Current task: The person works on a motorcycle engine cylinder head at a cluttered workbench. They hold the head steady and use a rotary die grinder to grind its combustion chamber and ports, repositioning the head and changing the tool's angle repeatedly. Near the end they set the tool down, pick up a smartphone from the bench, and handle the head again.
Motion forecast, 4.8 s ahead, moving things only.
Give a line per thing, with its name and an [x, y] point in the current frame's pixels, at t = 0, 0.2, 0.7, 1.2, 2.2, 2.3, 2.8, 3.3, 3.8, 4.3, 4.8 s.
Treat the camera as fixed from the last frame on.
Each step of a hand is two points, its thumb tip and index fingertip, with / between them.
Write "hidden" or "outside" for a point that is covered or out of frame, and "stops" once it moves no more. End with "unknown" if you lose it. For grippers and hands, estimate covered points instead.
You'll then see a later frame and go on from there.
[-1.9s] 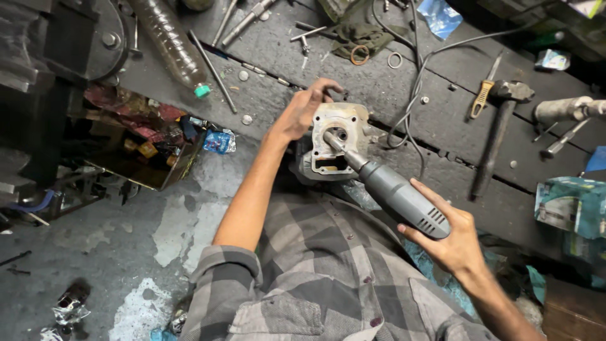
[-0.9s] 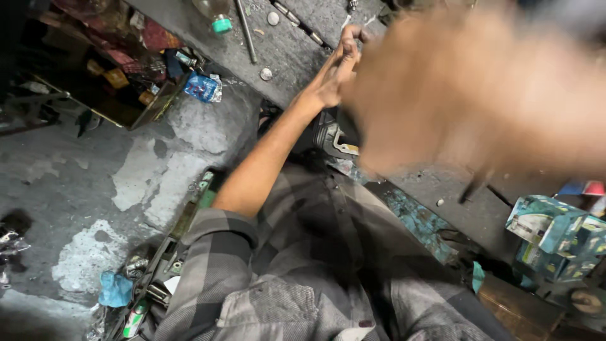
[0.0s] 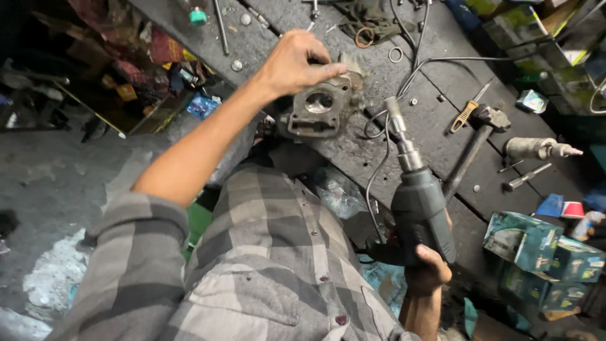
finned metal cylinder head: [322, 102] [322, 74] [319, 71] [316, 73] [318, 75] [320, 75] [320, 78] [333, 91] [332, 91] [331, 90] [329, 85]
gray corded rotary grinder: [417, 199] [402, 185] [357, 173] [351, 178] [344, 185] [341, 194] [339, 189] [353, 195] [358, 192] [353, 194] [356, 189]
left hand: [338, 70]/[322, 68] [342, 48]/[327, 47] [329, 44]/[314, 47] [324, 48]/[309, 52] [328, 53]/[313, 56] [330, 59]/[315, 62] [333, 62]/[318, 63] [336, 86]/[320, 82] [339, 85]/[320, 79] [339, 82]/[321, 79] [340, 73]/[322, 70]
right hand: [421, 249]/[430, 204] [400, 225]/[417, 185] [348, 210]/[375, 167] [344, 211]/[369, 171] [345, 221]/[364, 181] [342, 226]/[362, 185] [332, 221]/[353, 179] [348, 232]/[376, 190] [350, 228]/[373, 184] [345, 230]/[374, 180] [347, 223]/[379, 179]

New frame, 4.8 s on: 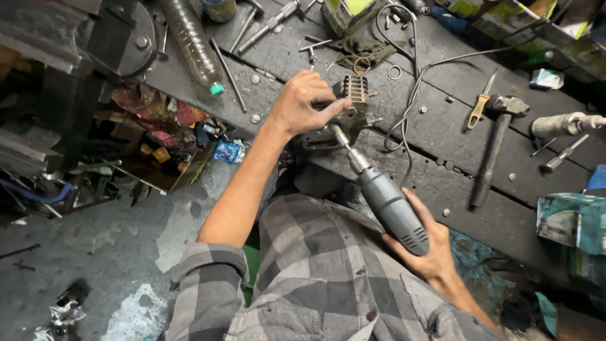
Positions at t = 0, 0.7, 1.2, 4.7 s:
finned metal cylinder head: [339, 116] [339, 122] [342, 123] [315, 98]
gray corded rotary grinder: [387, 204] [376, 203] [381, 211] [401, 156]
left hand: [347, 104]/[330, 104] [346, 116]/[329, 114] [349, 116]/[331, 114] [306, 61]/[300, 61]
right hand: [386, 239]/[408, 190] [376, 243]/[394, 190] [380, 248]/[399, 198] [404, 197]/[412, 154]

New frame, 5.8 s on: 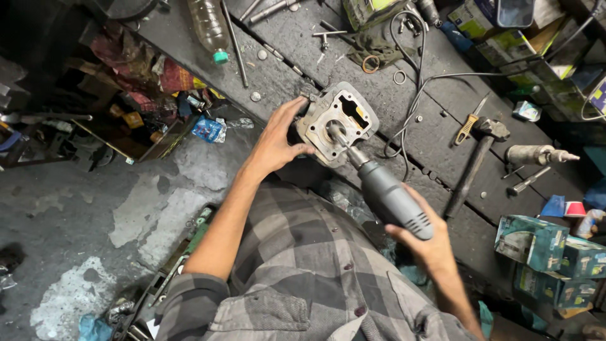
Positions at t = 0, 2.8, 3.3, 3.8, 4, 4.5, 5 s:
finned metal cylinder head: [337, 123] [340, 138] [340, 138] [340, 138] [340, 138] [335, 118] [333, 112]
gray corded rotary grinder: [388, 193] hidden hidden hidden [436, 189] [403, 194] [443, 163]
left hand: [313, 153]/[304, 99] [278, 154]/[300, 148] [231, 132]/[200, 117] [243, 178]/[227, 160] [279, 180]/[272, 160] [310, 157]/[316, 90] [310, 157]/[323, 99]

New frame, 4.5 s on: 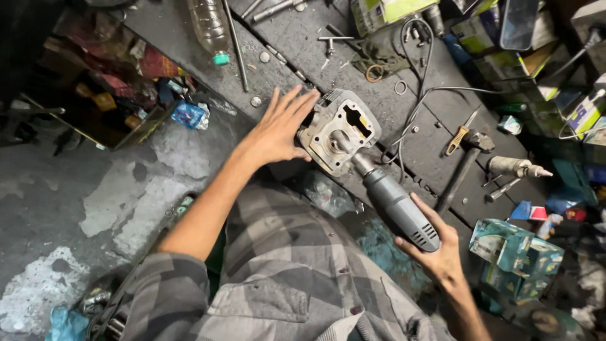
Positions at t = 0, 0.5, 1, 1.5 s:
gray corded rotary grinder: [396, 203] [440, 182] [414, 158] [409, 186]
left hand: [307, 162]/[317, 96] [307, 163]/[323, 105] [303, 160]/[322, 103] [291, 152]/[307, 96]
right hand: [397, 242]/[414, 197] [454, 224]/[448, 163] [443, 182]/[417, 135] [421, 220]/[424, 173]

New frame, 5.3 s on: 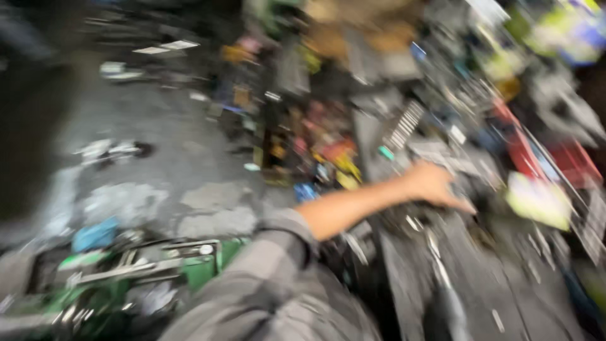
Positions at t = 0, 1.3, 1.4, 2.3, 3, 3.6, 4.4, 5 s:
finned metal cylinder head: [431, 210] [427, 220] [426, 221] [428, 227] [425, 226] stops
gray corded rotary grinder: hidden [417, 327] [420, 328] [425, 330] [417, 321] [414, 322] [404, 315] outside
left hand: [473, 216]/[443, 186] [463, 229]/[445, 193] [464, 232]/[446, 197] [463, 242]/[447, 205] [460, 241]/[443, 204] [461, 235]/[442, 200] [460, 238]/[448, 198] [460, 233]/[447, 195]

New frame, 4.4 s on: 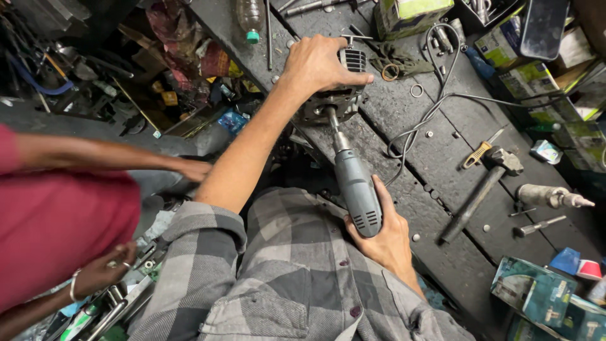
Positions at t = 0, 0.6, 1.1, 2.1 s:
finned metal cylinder head: [333, 91] [331, 90] [328, 89] [321, 89]
gray corded rotary grinder: [355, 186] [384, 210] [353, 187] [389, 151]
left hand: [370, 83]/[343, 46] [367, 78]/[340, 43] [360, 76]/[330, 50] [347, 75]/[333, 39]
right hand: [347, 219]/[378, 174] [376, 244]/[400, 199] [349, 222]/[371, 176] [373, 190]/[385, 153]

